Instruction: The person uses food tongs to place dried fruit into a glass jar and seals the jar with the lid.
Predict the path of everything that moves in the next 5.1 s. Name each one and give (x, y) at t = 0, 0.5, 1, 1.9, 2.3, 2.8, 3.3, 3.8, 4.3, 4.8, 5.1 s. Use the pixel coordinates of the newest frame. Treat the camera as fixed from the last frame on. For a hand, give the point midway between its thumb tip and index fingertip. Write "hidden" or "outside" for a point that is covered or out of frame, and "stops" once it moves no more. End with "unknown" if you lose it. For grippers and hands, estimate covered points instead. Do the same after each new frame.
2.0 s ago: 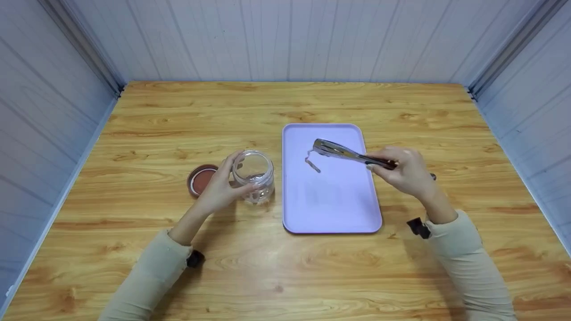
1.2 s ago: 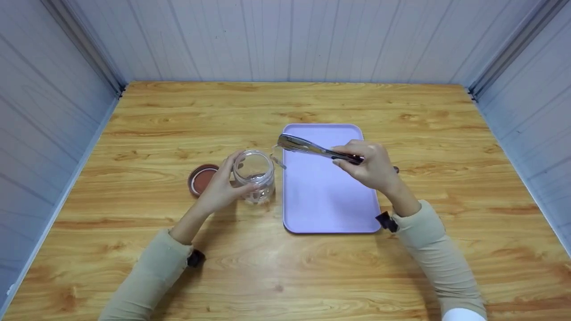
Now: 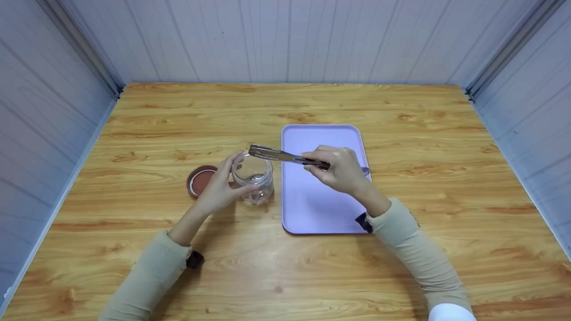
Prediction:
metal food tongs: (303, 160) (318, 153) (346, 146) (406, 148) (428, 153) (433, 167) (432, 174) (430, 181) (429, 184) stops
right hand: (299, 161) (313, 154) (341, 147) (401, 147) (420, 149) (425, 159) (422, 166) (420, 170) stops

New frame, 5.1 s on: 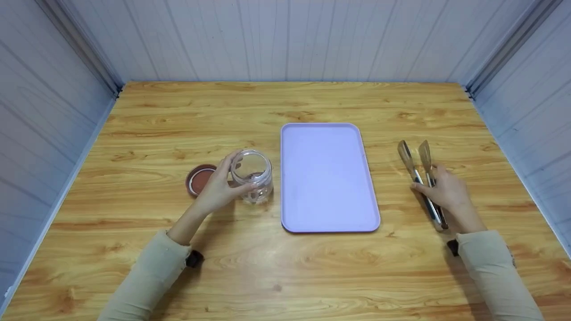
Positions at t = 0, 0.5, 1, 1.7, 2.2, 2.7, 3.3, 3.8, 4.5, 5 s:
left hand: (246, 166) (246, 166) (242, 166) (223, 169) (213, 168) (204, 169) (198, 170) (197, 175) (199, 178) (199, 180)
right hand: (420, 172) (423, 165) (405, 164) (362, 169) (339, 175) (316, 181) (294, 184) (278, 178) (266, 173) (258, 175)

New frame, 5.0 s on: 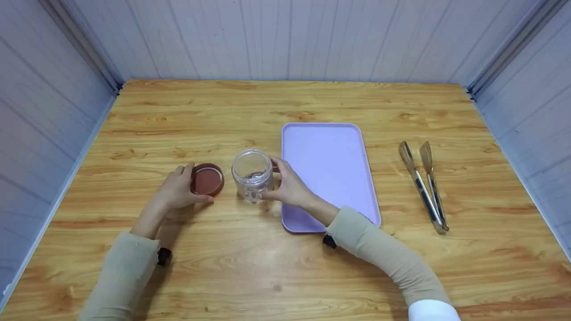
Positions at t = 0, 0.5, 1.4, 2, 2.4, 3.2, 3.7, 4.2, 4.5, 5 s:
clear glass jar: (253, 177) (254, 177) (254, 179) (260, 178) (275, 174) (305, 172) (313, 174) (312, 179) (312, 181) (309, 187)
round brown jar lid: (206, 180) (206, 180) (205, 175) (202, 159) (193, 155) (192, 155) (188, 155) (216, 165) (234, 171) (266, 184)
left hand: (200, 179) (200, 179) (201, 174) (198, 158) (190, 153) (180, 154) (180, 151) (206, 158) (229, 165) (268, 178)
right hand: (258, 175) (254, 173) (253, 173) (260, 171) (275, 168) (304, 168) (312, 170) (310, 179) (310, 182) (307, 187)

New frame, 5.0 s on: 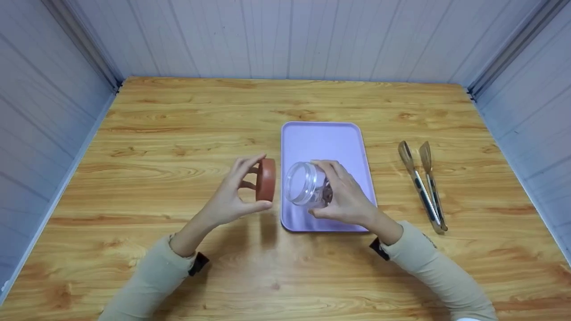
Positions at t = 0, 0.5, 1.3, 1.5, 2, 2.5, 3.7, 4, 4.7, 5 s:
clear glass jar: (309, 185) (305, 192) (304, 192) (304, 193) (306, 194) (307, 197) (312, 200) stops
round brown jar lid: (265, 182) (281, 189) (286, 192) (286, 193) (288, 194) (290, 196) (295, 198) stops
left hand: (267, 177) (284, 185) (289, 187) (289, 188) (291, 191) (291, 194) (295, 197) (293, 192) (292, 200) (291, 193)
right hand: (307, 186) (302, 192) (301, 192) (301, 193) (303, 195) (304, 197) (309, 198) stops

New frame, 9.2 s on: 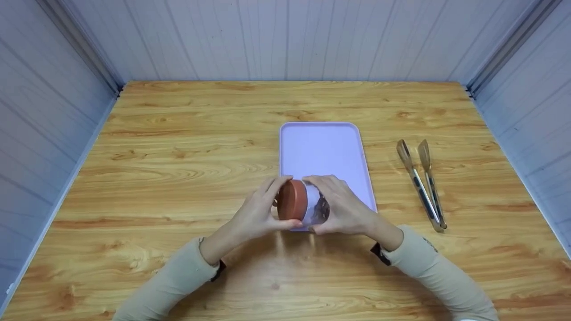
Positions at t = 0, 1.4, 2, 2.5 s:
clear glass jar: (308, 204) (289, 201) (254, 179) (245, 170)
round brown jar lid: (292, 202) (284, 196) (245, 171) (240, 161)
left hand: (294, 199) (288, 193) (251, 167) (246, 159)
right hand: (303, 203) (303, 197) (363, 178) (385, 173)

